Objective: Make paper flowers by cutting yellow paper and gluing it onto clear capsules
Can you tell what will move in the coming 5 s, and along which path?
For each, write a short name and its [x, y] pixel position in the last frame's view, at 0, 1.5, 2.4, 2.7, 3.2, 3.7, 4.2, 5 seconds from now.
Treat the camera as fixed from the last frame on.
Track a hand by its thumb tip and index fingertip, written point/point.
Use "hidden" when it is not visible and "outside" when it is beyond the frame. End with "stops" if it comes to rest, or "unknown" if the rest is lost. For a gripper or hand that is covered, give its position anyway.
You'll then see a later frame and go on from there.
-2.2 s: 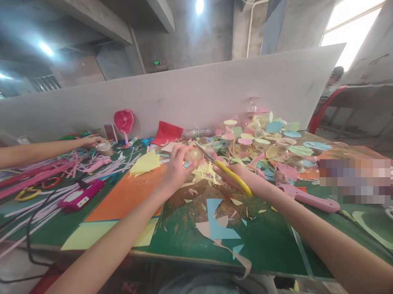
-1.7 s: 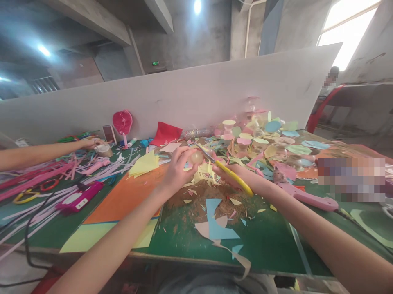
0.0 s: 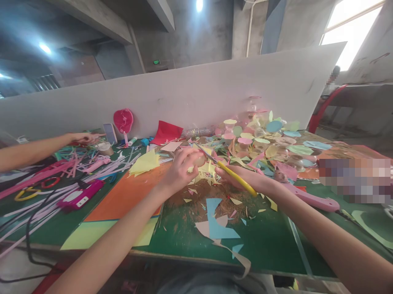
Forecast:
left hand: [195, 164]/[204, 155] [198, 164]/[205, 160] [192, 163]/[200, 162] [195, 163]/[199, 162] [196, 163]/[199, 156] [197, 163]/[198, 154] [196, 163]/[200, 157] [196, 161]/[197, 150]

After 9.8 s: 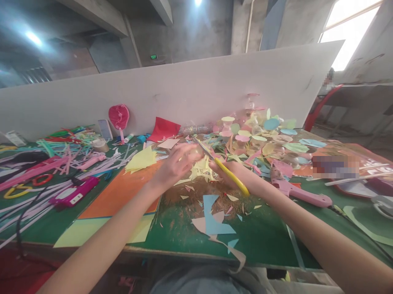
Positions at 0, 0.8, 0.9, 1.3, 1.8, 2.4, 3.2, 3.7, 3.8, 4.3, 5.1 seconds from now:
clear capsule with yellow paper: [196, 153] [186, 156] [181, 153] hidden hidden hidden [190, 160] stops
left hand: [190, 161]/[201, 157] [182, 156]/[187, 153] [182, 152]/[185, 149] [199, 168]/[199, 162] [195, 163]/[196, 164] [187, 149]/[187, 153] [186, 144]/[186, 151] [188, 144]/[190, 148] [188, 144]/[190, 147] [192, 146]/[194, 147] [191, 159]/[189, 157]
right hand: [208, 168]/[224, 180] [217, 172]/[229, 168] [219, 173]/[230, 168] [222, 173]/[225, 166] [223, 171]/[226, 163] [226, 170]/[231, 162] [232, 168]/[235, 164] [232, 167]/[233, 163] [232, 166]/[235, 163] [231, 169]/[234, 166] [221, 175]/[217, 172]

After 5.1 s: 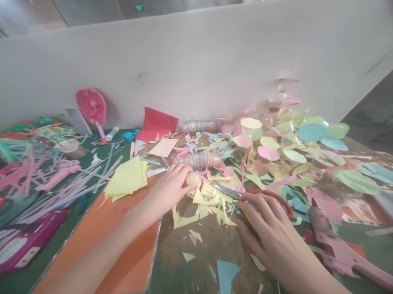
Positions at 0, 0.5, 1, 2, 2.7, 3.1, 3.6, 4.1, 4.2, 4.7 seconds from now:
clear capsule with yellow paper: [194, 180] [187, 171] [190, 170] [202, 198] [201, 205] stops
left hand: [196, 184]/[192, 179] [191, 172]/[187, 164] [191, 172]/[186, 166] [204, 206]/[206, 193] [178, 168]/[176, 156] [179, 169]/[178, 157] [182, 171]/[181, 157] [181, 172]/[183, 155] stops
right hand: [243, 221]/[236, 213] [243, 220]/[236, 216] [244, 220]/[236, 218] [245, 213]/[239, 206] [245, 210]/[238, 203] [248, 206]/[238, 198] [249, 209]/[241, 200] [249, 211]/[238, 200] [247, 213]/[236, 201] [247, 213]/[238, 209]

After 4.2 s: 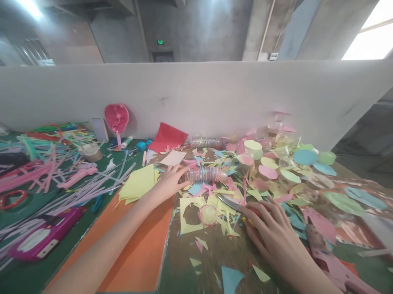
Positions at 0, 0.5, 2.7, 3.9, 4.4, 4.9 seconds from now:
clear capsule with yellow paper: [208, 215] [208, 215] [208, 215] [208, 215] [217, 204] [238, 223]
clear plastic capsule half: hidden hidden [191, 169] [214, 190] [225, 202] [242, 221]
left hand: [190, 182]/[193, 167] [188, 180]/[192, 166] [195, 175]/[189, 163] [219, 198]/[218, 185] [229, 216]/[231, 195] [247, 243]/[246, 203]
right hand: [251, 222]/[241, 211] [251, 221]/[242, 218] [248, 231]/[233, 221] [256, 216]/[253, 221] [249, 221]/[244, 204] [251, 220]/[245, 222]

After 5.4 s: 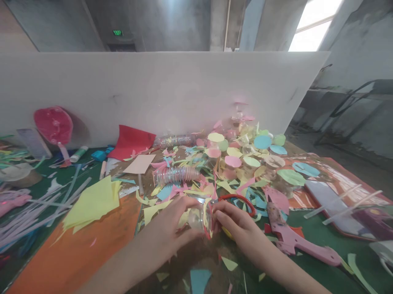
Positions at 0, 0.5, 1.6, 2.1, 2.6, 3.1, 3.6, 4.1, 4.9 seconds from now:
clear capsule with yellow paper: [206, 217] [204, 217] [174, 221] [174, 221] hidden hidden hidden hidden hidden
clear plastic capsule half: [196, 218] [192, 215] [137, 181] stops
yellow paper square: hidden hidden [94, 204] [124, 199] [164, 193] [186, 209] [192, 215] [188, 203] [198, 203]
left hand: [201, 229]/[199, 210] [197, 225]/[196, 206] [105, 181]/[98, 171] unknown
right hand: [214, 210]/[211, 221] [212, 211]/[214, 224] [211, 220]/[213, 235] [211, 221]/[212, 236] [211, 211]/[182, 202] [203, 211]/[203, 216] [202, 210]/[203, 203] [200, 207]/[201, 203] [194, 211]/[198, 228]

